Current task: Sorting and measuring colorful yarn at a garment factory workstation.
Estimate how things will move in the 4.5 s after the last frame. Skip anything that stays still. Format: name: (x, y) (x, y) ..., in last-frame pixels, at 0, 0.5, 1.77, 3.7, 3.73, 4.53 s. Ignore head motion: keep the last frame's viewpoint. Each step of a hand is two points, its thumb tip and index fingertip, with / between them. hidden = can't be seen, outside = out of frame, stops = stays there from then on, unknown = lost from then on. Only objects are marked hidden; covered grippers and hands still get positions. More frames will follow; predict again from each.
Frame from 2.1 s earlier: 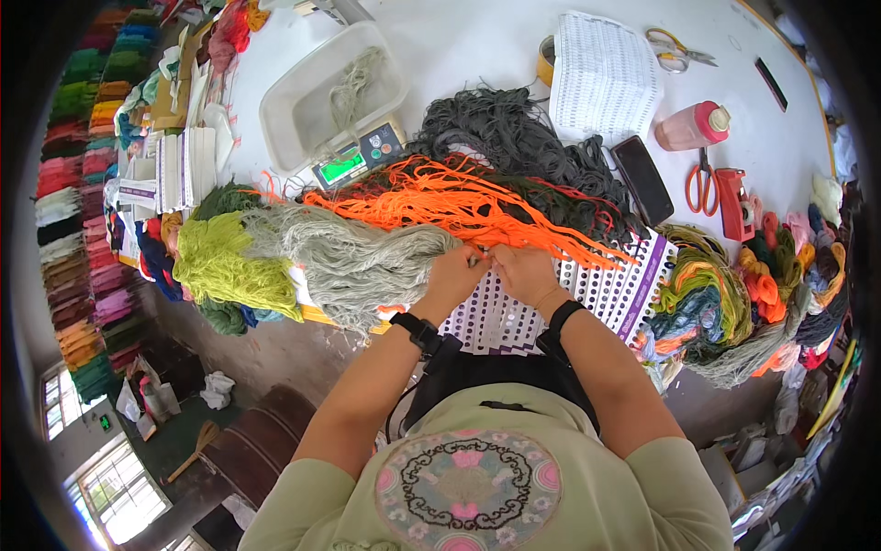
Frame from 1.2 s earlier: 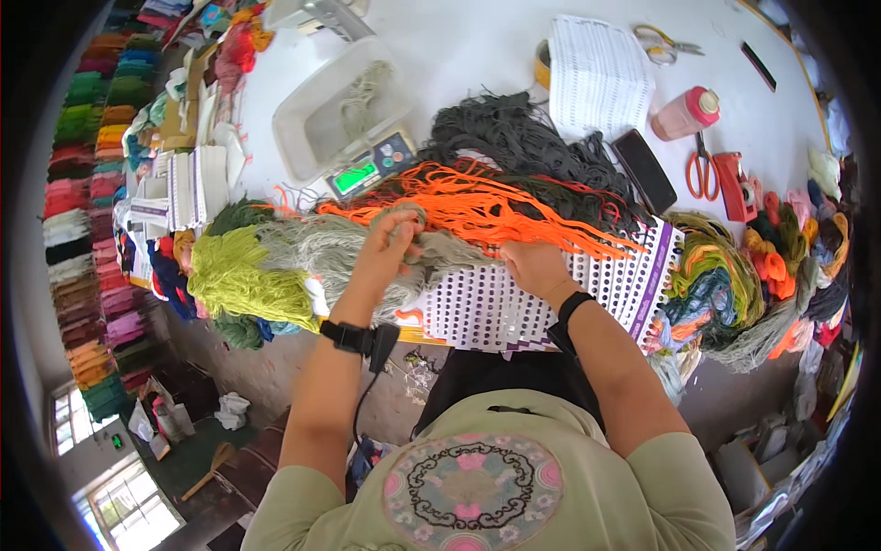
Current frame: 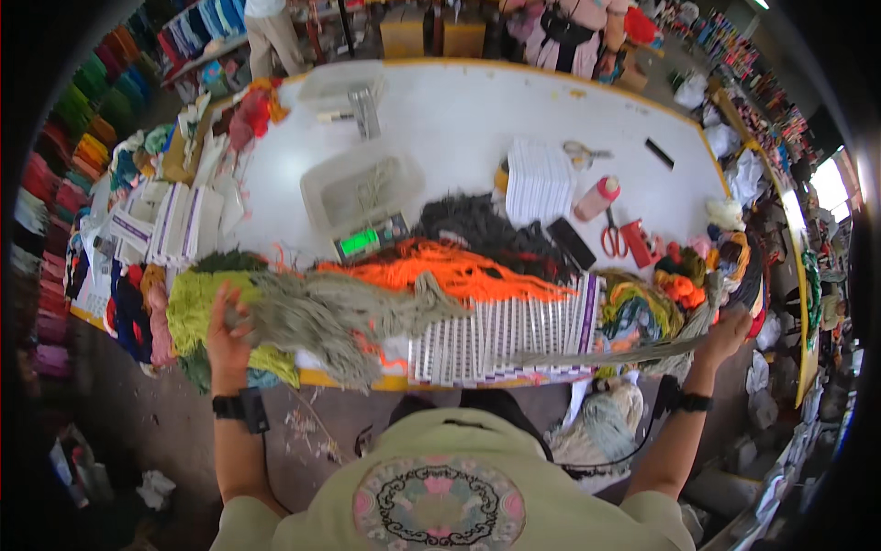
grey-green yarn bundle: (337, 310) (371, 320) (373, 318) (379, 318) (379, 316) (368, 312)
left hand: (219, 297)/(228, 282) (482, 319)/(479, 321) (457, 312)/(457, 316) (470, 319)/(467, 320) (469, 319)/(466, 321) (448, 319)/(441, 314)
right hand: (734, 307)/(727, 306) (497, 300)/(499, 300) (488, 313)/(490, 312) stops

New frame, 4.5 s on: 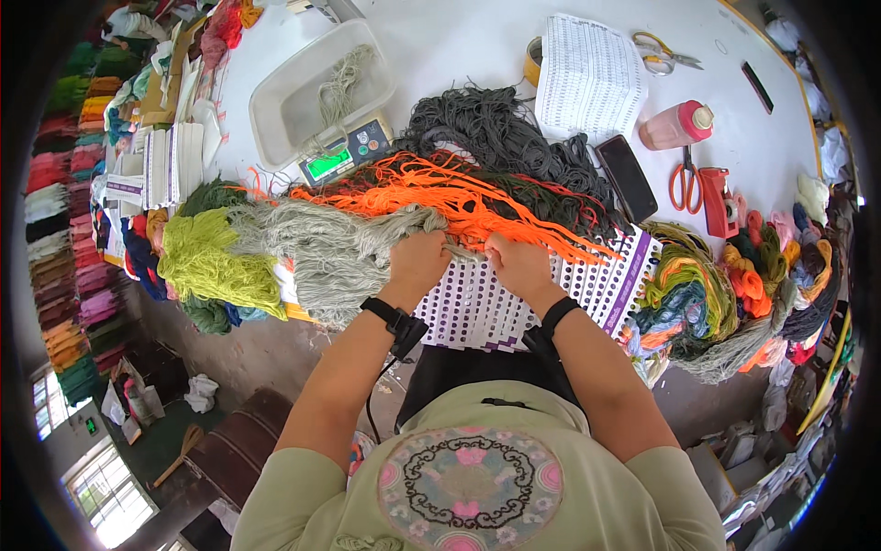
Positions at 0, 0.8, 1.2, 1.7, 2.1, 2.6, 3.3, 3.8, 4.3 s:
grey-green yarn bundle: (344, 248) (245, 302) (302, 303) (325, 254) (366, 251) stops
left hand: (447, 254)/(440, 245) (256, 301)/(327, 325) (230, 271)/(260, 245) (411, 260)/(420, 246) (501, 265)/(494, 266) (500, 262)/(500, 268) (465, 247)/(466, 252) (491, 273)/(503, 272) (496, 274)/(511, 260)
right hand: (493, 252)/(496, 251) (373, 309)/(372, 307) (652, 302)/(641, 297) (638, 256)/(638, 256) (511, 257)/(515, 254) (509, 258)/(512, 251) (508, 262)/(513, 257) (505, 270)/(508, 257) (500, 267)/(506, 256)

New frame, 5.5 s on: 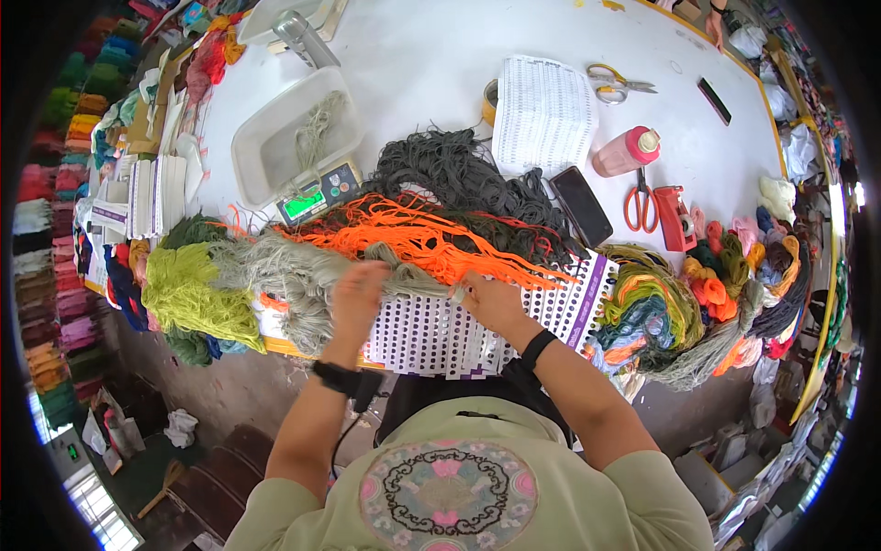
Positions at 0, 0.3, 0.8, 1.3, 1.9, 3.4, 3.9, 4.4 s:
grey-green yarn bundle: (310, 280) (341, 279) (324, 279) (325, 286) (311, 270) (290, 328) (331, 281) (336, 279)
left hand: (379, 274)/(380, 270) (446, 288)/(446, 288) (421, 295)/(418, 297) (452, 299)/(445, 295) (429, 291)/(431, 287) (187, 282)/(194, 274) (466, 288)/(463, 287) (465, 292)/(468, 294)
right hand: (463, 296)/(468, 286) (465, 295)/(470, 288) (465, 290)/(468, 288) (458, 307)/(461, 296) (456, 291)/(461, 287) (741, 357)/(740, 358) (495, 279)/(497, 275) (477, 291)/(479, 286)

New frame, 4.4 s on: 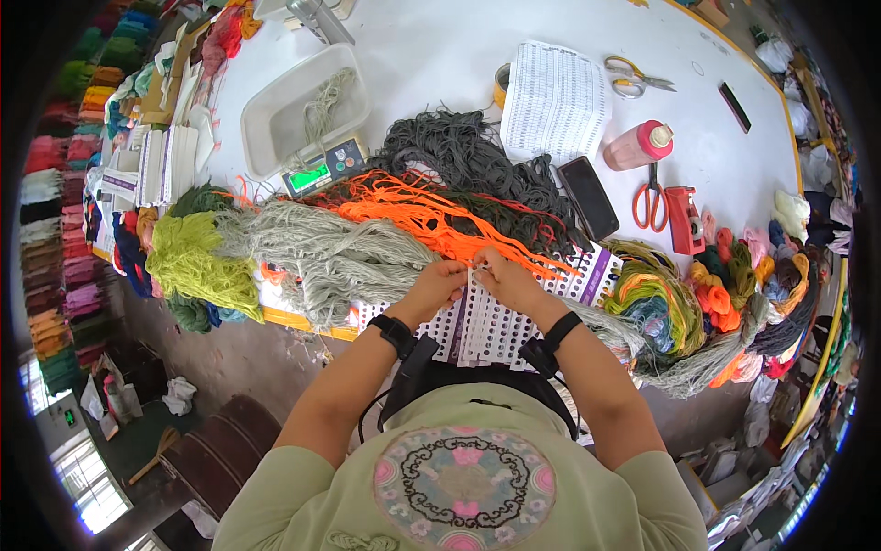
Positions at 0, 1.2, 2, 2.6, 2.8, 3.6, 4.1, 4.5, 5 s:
grey-green yarn bundle: (337, 252) (330, 254) (336, 253) (311, 247) (326, 251) (332, 255) (341, 257) stops
left hand: (465, 274)/(468, 277) (438, 265)/(439, 270) (449, 277)/(460, 278) (351, 255)/(357, 253) (306, 243)/(308, 235) (428, 279)/(424, 277) (463, 285)/(464, 270) (464, 285)/(461, 274) (436, 280)/(430, 273)

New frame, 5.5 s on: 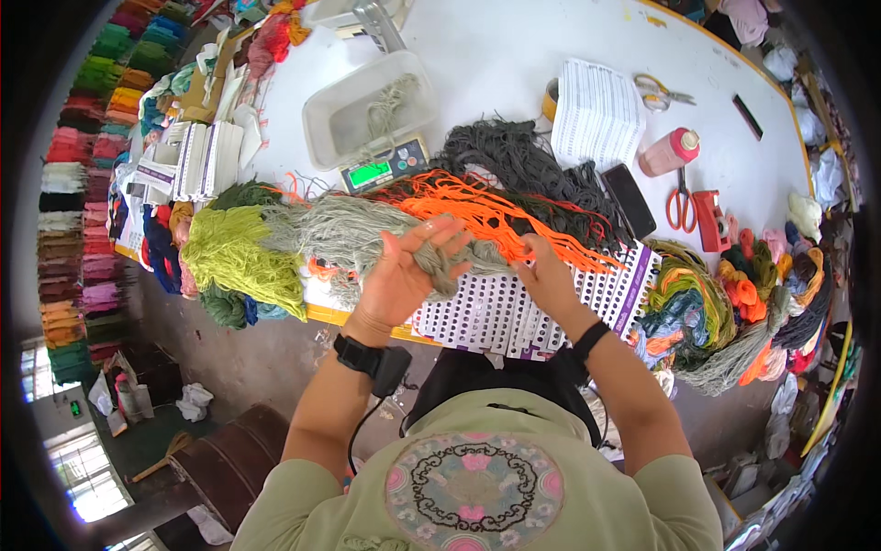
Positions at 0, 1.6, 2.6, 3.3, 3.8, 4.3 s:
grey-green yarn bundle: (361, 238) (367, 273) (400, 251) (394, 256) (389, 249) (386, 258)
left hand: (382, 230)/(447, 219) (293, 260)/(300, 248) (532, 274)/(532, 280) (514, 269)/(514, 271) (513, 265)/(510, 271) (528, 294)/(543, 286)
right hand: (518, 267)/(523, 248) (759, 300)/(759, 294) (540, 269)/(541, 263) (542, 275)/(544, 269) (542, 273)/(545, 268) (536, 287)/(532, 271)

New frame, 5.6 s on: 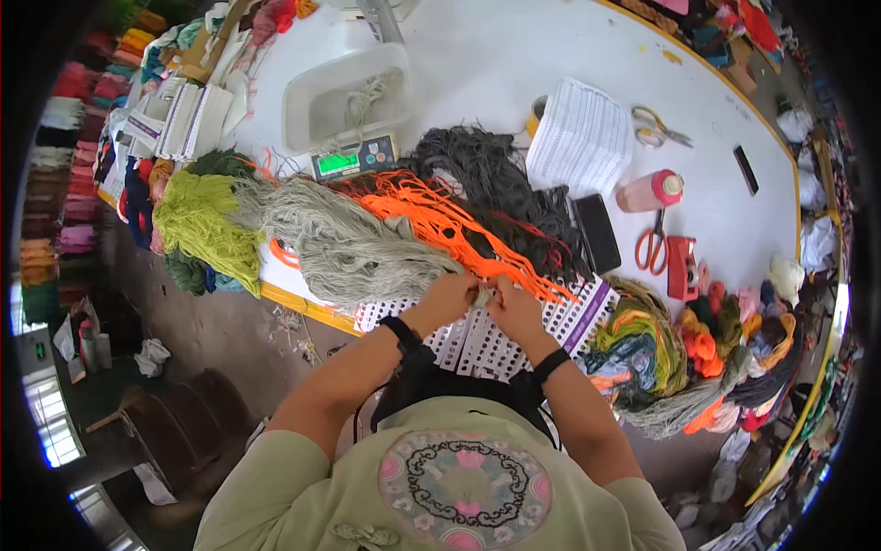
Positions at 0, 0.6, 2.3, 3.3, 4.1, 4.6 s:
grey-green yarn bundle: (351, 249) (356, 250) (312, 242) (359, 254) (356, 249) (364, 252)
left hand: (473, 294)/(475, 287) (459, 297)/(451, 296) (387, 253)/(398, 245) (495, 294)/(494, 300) (460, 279)/(464, 283) (478, 290)/(491, 288)
right hand: (490, 297)/(496, 287) (494, 293)/(494, 292) (648, 329)/(656, 316) (505, 292)/(507, 287) (509, 294)/(513, 291) (499, 306)/(506, 291)

